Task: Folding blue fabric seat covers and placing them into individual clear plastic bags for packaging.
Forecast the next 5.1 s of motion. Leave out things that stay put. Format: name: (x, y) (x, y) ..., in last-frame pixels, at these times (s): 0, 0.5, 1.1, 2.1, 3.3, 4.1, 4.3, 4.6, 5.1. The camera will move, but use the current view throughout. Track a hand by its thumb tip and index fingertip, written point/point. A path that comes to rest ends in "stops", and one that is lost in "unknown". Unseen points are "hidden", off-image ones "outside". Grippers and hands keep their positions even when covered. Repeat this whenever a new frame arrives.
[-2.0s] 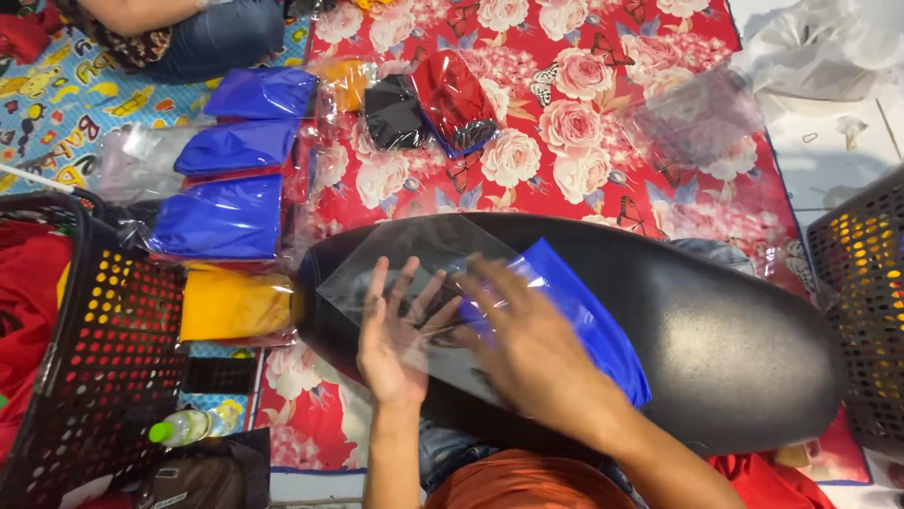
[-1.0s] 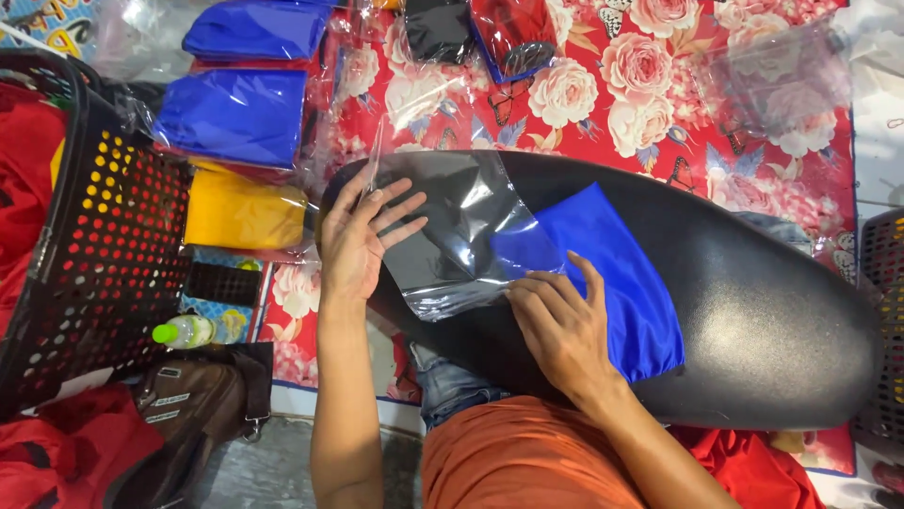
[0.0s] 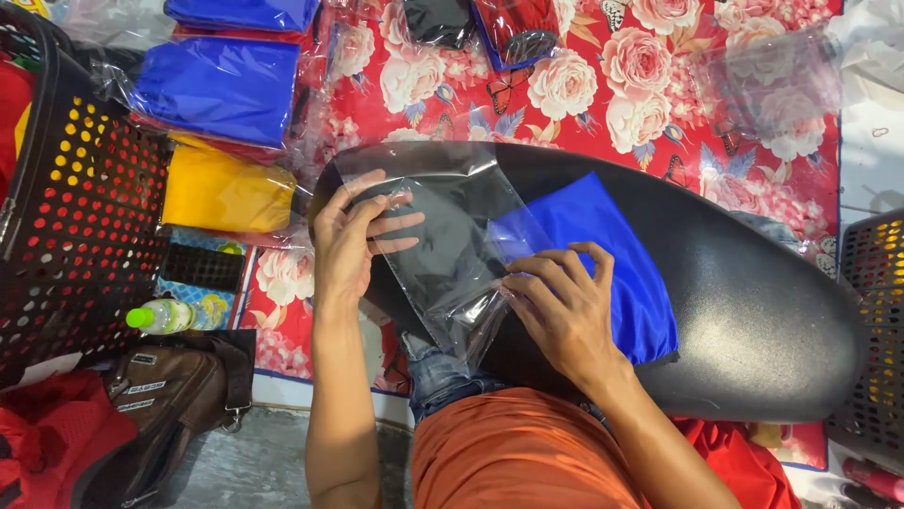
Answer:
clear plastic bag: (452, 243) (454, 252) (452, 251) (466, 244) (465, 247) (481, 242) (481, 242) (481, 242) (470, 236)
blue fabric seat cover: (596, 247) (596, 247) (596, 247) (596, 247) (596, 247) (590, 276) (594, 282) (620, 289) (639, 291)
left hand: (380, 200)/(384, 173) (381, 203)/(379, 173) (369, 190)/(364, 163) (505, 114)/(483, 120) (432, 183)/(426, 161) (588, 350)/(579, 340) (604, 337)/(598, 324) (639, 342)/(642, 331) (512, 343)/(518, 258)
right hand: (507, 284)/(504, 283) (514, 281)/(509, 270) (507, 287)/(502, 274) (454, 294)/(463, 299) (630, 371)/(622, 352) (639, 324)/(667, 292) (642, 325)/(664, 295) (683, 348)/(694, 322) (664, 365)/(675, 333)

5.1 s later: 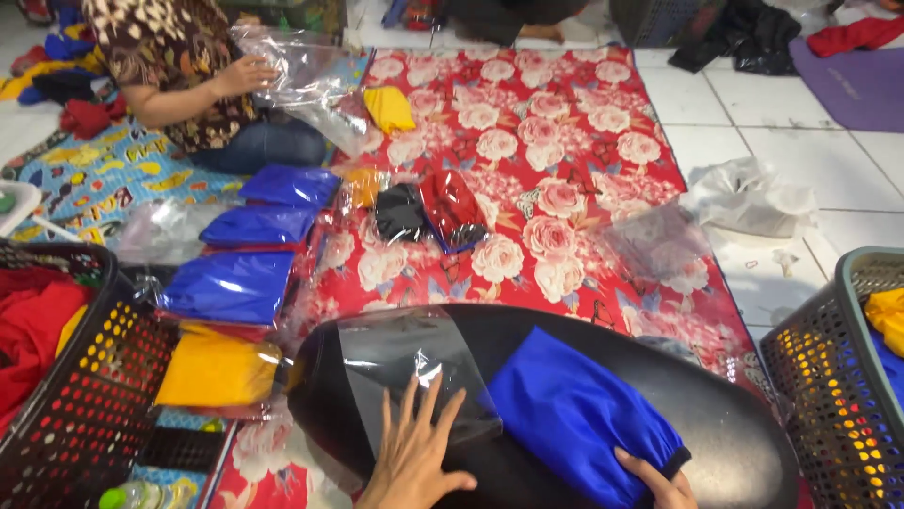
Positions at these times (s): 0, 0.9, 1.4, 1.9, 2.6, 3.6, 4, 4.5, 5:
clear plastic bag: (417, 376) (418, 374) (414, 358) (408, 362) (412, 361) (412, 366) stops
blue fabric seat cover: (582, 417) (633, 436) (638, 456) outside (534, 480) (534, 457) (531, 450) (527, 447) (512, 440)
left hand: (472, 482)/(462, 393) (401, 440)/(431, 414) (422, 417)/(425, 405) (416, 409)/(422, 399) (420, 413)/(417, 420) (421, 433)/(431, 421) (418, 434)/(425, 420) (428, 430)/(437, 422) (449, 443)/(458, 436)
right hand: (622, 491)/(622, 454) (676, 477)/(678, 452) (692, 508)/(696, 476) outside (589, 508)/(589, 474) (585, 494)/(582, 476) (580, 490)/(582, 464) (570, 489)/(578, 462) (554, 485)/(561, 457)

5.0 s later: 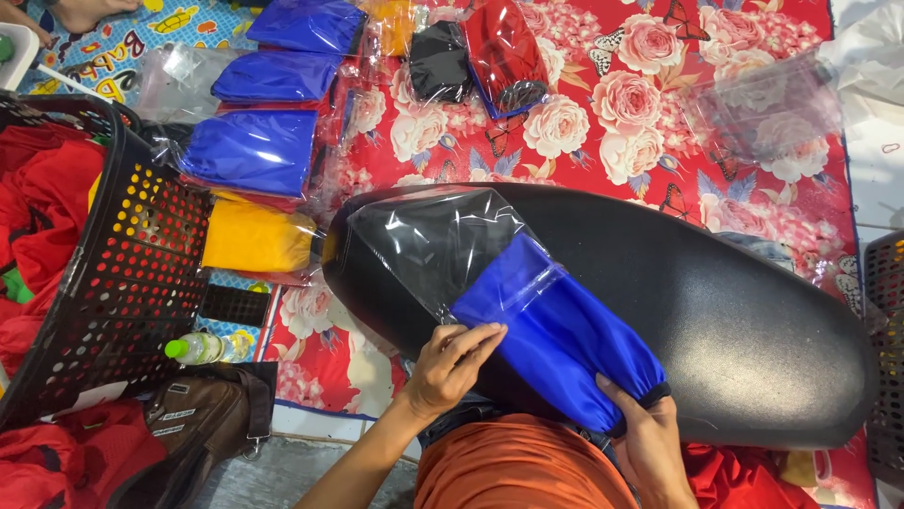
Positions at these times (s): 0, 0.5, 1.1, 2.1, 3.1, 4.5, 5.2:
clear plastic bag: (452, 257) (443, 263) (436, 256) (435, 266) (442, 263) (462, 269) (469, 263)
blue fabric seat cover: (558, 332) (539, 324) (542, 337) (528, 331) (531, 330) (537, 333) (538, 291)
left hand: (490, 332)/(501, 328) (490, 356)/(511, 352) (553, 315)/(553, 252) (532, 248)/(522, 252) (522, 226)/(515, 229) (567, 259)/(559, 262) (558, 352)/(546, 285)
right hand: (599, 380)/(609, 352) (581, 372)/(589, 345) (577, 374)/(583, 347) (576, 369)/(578, 334) (596, 396)/(573, 353) (588, 364)/(591, 336) (569, 344)/(569, 319)

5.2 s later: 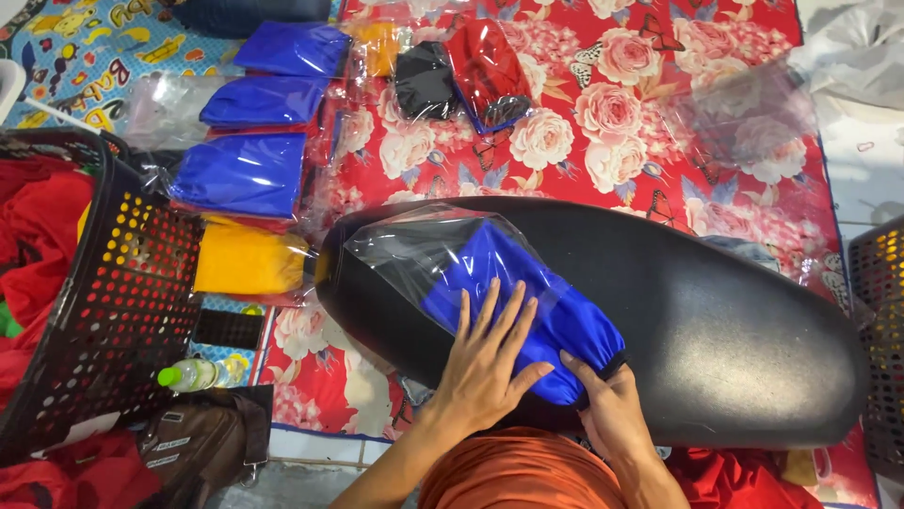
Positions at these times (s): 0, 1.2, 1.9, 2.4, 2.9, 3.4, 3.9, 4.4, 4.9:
clear plastic bag: (459, 280) (512, 281) (553, 287) (554, 282) (539, 286) (525, 303) stops
blue fabric seat cover: (528, 304) (515, 274) (556, 284) (551, 275) (532, 278) (514, 292) stops
left hand: (551, 365)/(536, 298) (577, 361)/(593, 330) (631, 392)/(649, 365) (616, 387)/(637, 363) (535, 381)/(528, 377) (532, 407)/(520, 420) (536, 409)/(528, 423) (539, 408)/(529, 428) (488, 350)/(512, 370)
right hand: (561, 355)/(560, 330) (587, 337)/(583, 341) (632, 356)/(618, 341) (614, 333)/(608, 331) (566, 335)/(576, 327) (558, 374)/(579, 376) (554, 348)/(579, 359) (553, 335)/(556, 319) (590, 345)/(581, 342)

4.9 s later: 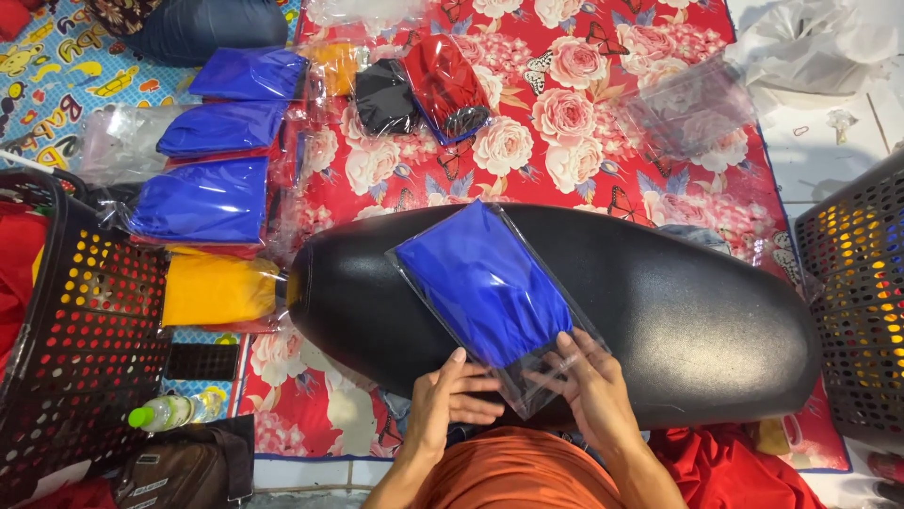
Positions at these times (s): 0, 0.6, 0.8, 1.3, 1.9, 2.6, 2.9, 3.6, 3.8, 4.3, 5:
clear plastic bag: (494, 304) (475, 304) (471, 307) (465, 306) (471, 315) (474, 300) (439, 272) (195, 222) (166, 191) (134, 111) (189, 194)
blue fabric seat cover: (483, 287) (471, 286) (468, 293) (466, 293) (472, 300) (470, 284) (433, 258) (186, 223) (156, 190) (121, 111) (183, 193)
left hand: (463, 351)/(490, 369) (468, 357)/(468, 356) (449, 359)/(447, 368) (460, 376)/(457, 355) (465, 379)/(464, 354) (453, 350)/(455, 321) (426, 331)/(412, 295) (206, 242)/(195, 247) (185, 188)/(153, 212) (162, 110)/(138, 152) (227, 190)/(237, 207)
right hand: (561, 337)/(553, 335) (598, 403)/(582, 407) (583, 388)/(567, 386) (557, 347)/(537, 343) (498, 360)/(495, 334) (493, 347)/(491, 318) (468, 322)/(466, 293) (603, 253)/(615, 230) (618, 249)/(636, 233) (628, 257)/(641, 241) (623, 262)/(637, 241)

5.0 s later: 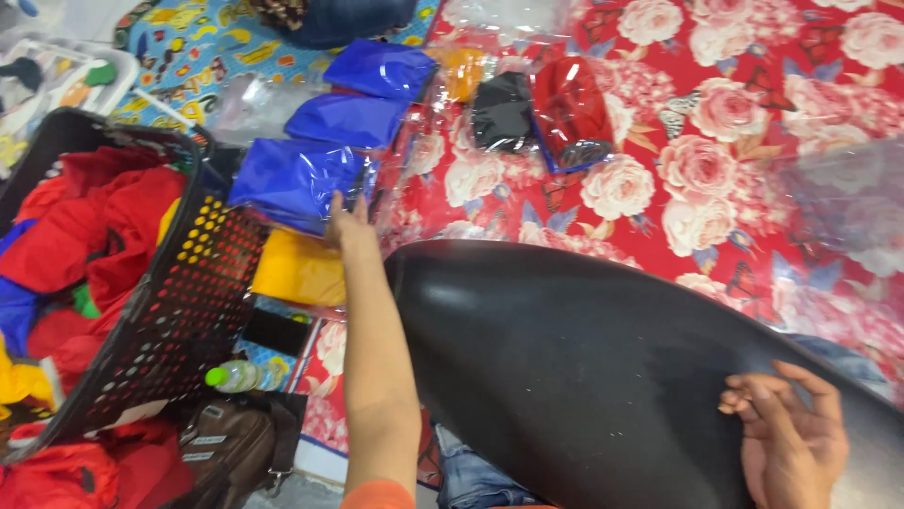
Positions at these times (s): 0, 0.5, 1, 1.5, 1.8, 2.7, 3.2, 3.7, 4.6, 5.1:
clear plastic bag: (301, 184) (316, 188) (392, 191) (392, 191) hidden hidden hidden hidden hidden hidden
blue fabric seat cover: (297, 184) (313, 185) (381, 191) (381, 191) hidden hidden hidden hidden hidden hidden
left hand: (334, 188)/(339, 204) (362, 204)/(379, 195) (706, 253)/(702, 232) (699, 272)/(681, 273) (668, 254)/(659, 249) (656, 254)/(646, 253) (661, 252)/(649, 250) (669, 252)/(653, 250) (663, 258)/(644, 260) (660, 261)/(641, 264)
right hand: (756, 389)/(780, 367) (752, 399)/(773, 382) (737, 422)/(730, 402) (868, 261)/(880, 255) (816, 237)/(836, 221) (797, 256)/(801, 241) (785, 241)/(784, 238) outside outside outside

